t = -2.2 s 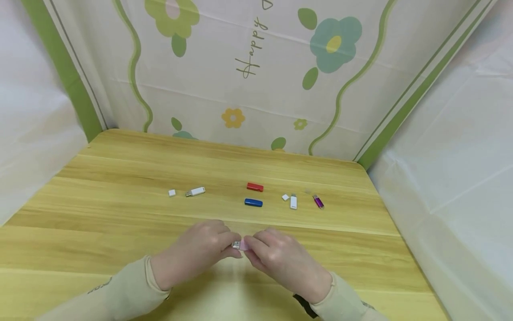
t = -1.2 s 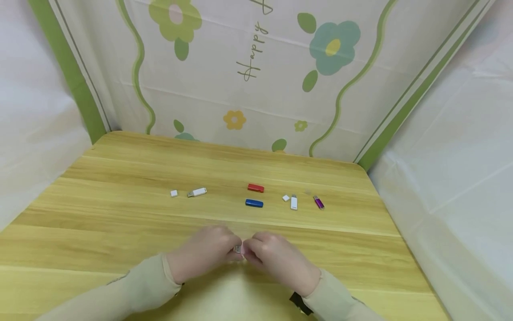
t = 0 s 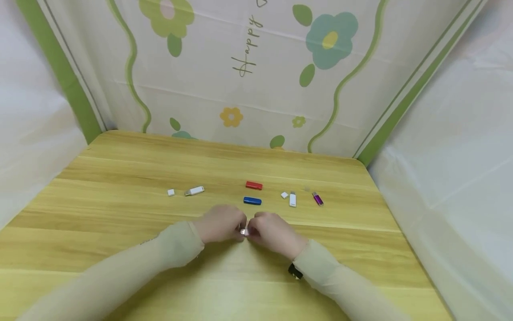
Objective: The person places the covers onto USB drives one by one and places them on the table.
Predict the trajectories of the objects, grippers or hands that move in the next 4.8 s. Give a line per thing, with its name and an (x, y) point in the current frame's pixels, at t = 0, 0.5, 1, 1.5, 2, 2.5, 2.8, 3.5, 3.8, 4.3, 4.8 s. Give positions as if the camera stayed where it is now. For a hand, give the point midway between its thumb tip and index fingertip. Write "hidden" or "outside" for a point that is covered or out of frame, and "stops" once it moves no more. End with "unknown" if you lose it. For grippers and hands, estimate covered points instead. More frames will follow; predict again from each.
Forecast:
pink USB drive with clear cap: (246, 232) (247, 220) (247, 220) (247, 220) (248, 219) (252, 220) stops
white USB drive: (293, 199) (293, 199) (293, 199) (293, 199) (293, 199) (293, 199) (293, 199) (297, 201) (299, 199) (303, 201) (306, 208)
white USB cap: (284, 194) (284, 194) (284, 194) (284, 194) (284, 194) (284, 194) (284, 194) (289, 195) (292, 196) (290, 198) (270, 202)
left hand: (242, 236) (240, 221) (241, 221) (241, 223) (244, 223) (260, 206) (279, 197) (289, 196) (289, 197) (288, 201) (265, 206)
right hand: (247, 237) (248, 225) (247, 223) (247, 224) (249, 224) (277, 198) (293, 195) (297, 201) (300, 202) (303, 205) (305, 210)

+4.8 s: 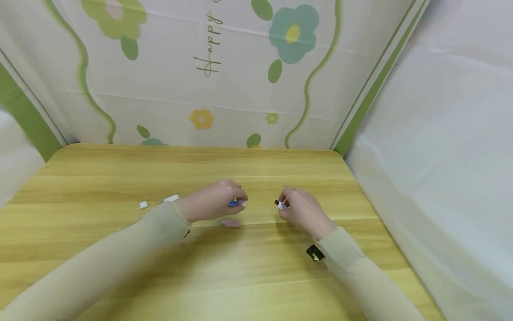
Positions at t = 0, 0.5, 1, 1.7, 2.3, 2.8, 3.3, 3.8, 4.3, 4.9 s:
white USB drive: (281, 206) (270, 218) (255, 230) (229, 244) (209, 255) (209, 255) (212, 249) (214, 245) (214, 242) (205, 234)
white USB cap: (243, 203) (212, 221) (199, 240) (195, 250) (190, 257) (192, 258) (196, 252) (201, 246) (202, 244) (197, 235)
left hand: (238, 208) (211, 229) (199, 245) (195, 255) (193, 261) (196, 262) (197, 258) (200, 251) (201, 249) (197, 241)
right hand: (281, 208) (266, 220) (251, 233) (225, 250) (208, 261) (206, 262) (209, 256) (212, 253) (211, 248) (202, 240)

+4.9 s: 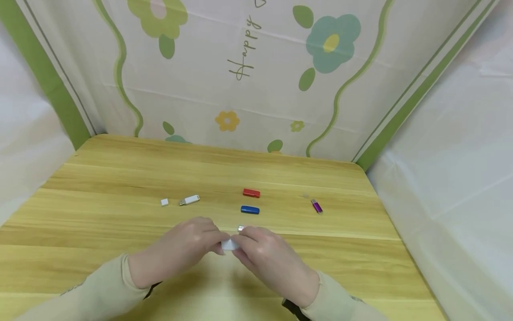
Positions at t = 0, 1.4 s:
white USB drive: (233, 243) (220, 182)
white USB cap: (225, 244) (214, 182)
left hand: (225, 250) (214, 186)
right hand: (230, 250) (220, 185)

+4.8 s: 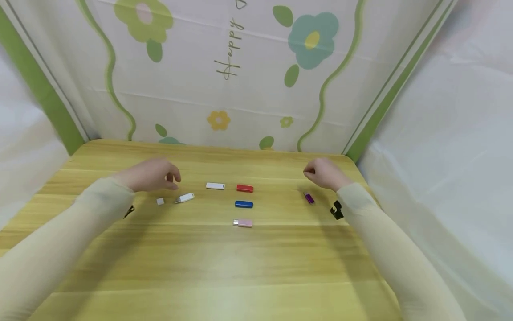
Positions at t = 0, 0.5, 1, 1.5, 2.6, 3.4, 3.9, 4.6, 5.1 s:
purple USB drive: (309, 198) (309, 198) (309, 198) (309, 198) (308, 195) (310, 199) (291, 211) (256, 229) (235, 235)
clear USB cap: (298, 188) (298, 188) (298, 188) (298, 188) hidden (280, 196) (236, 216) (218, 234) (213, 237)
left hand: (176, 187) (160, 211) (214, 228) (282, 194) (302, 188) (283, 201) (239, 221) (220, 238) (212, 242)
right hand: (305, 175) (316, 191) (319, 199) (315, 196) (313, 200) (310, 202) (287, 215) (253, 233) (231, 240)

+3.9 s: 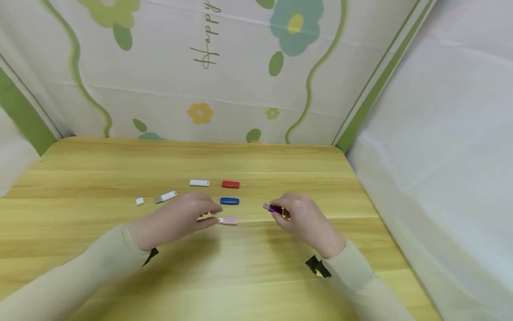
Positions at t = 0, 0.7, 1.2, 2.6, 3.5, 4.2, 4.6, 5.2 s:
purple USB drive: (275, 209) (236, 229) (213, 237) (192, 242) (188, 237) (194, 237) (195, 230) (199, 206)
clear USB cap: (217, 215) (195, 235) (187, 240) (182, 243) (179, 236) (184, 236) (184, 231) (191, 206)
left hand: (218, 221) (194, 241) (185, 245) (177, 250) (176, 231) (183, 243) (183, 237) (192, 211)
right hand: (270, 213) (231, 234) (206, 243) (183, 247) (184, 242) (183, 243) (189, 237) (199, 210)

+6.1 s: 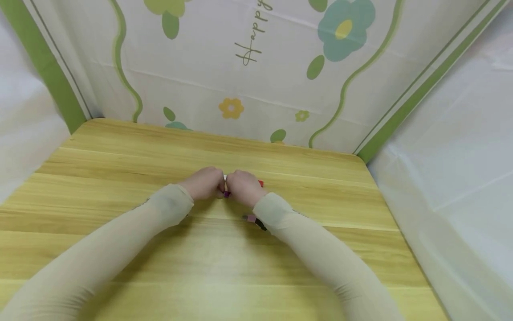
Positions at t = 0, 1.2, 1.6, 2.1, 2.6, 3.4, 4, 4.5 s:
white USB drive: (192, 190) (192, 190) (190, 191) (186, 190) (192, 194) (244, 212) (276, 241) (285, 257)
white USB cap: (166, 192) (166, 192) (164, 192) (166, 188) (174, 190) (207, 212) (238, 243) (254, 257)
left hand: (221, 198) (187, 180) (166, 187) (165, 192) (171, 195) (206, 215) (233, 247) (247, 259)
right hand: (231, 195) (215, 194) (195, 193) (187, 193) (196, 198) (239, 217) (264, 244) (268, 260)

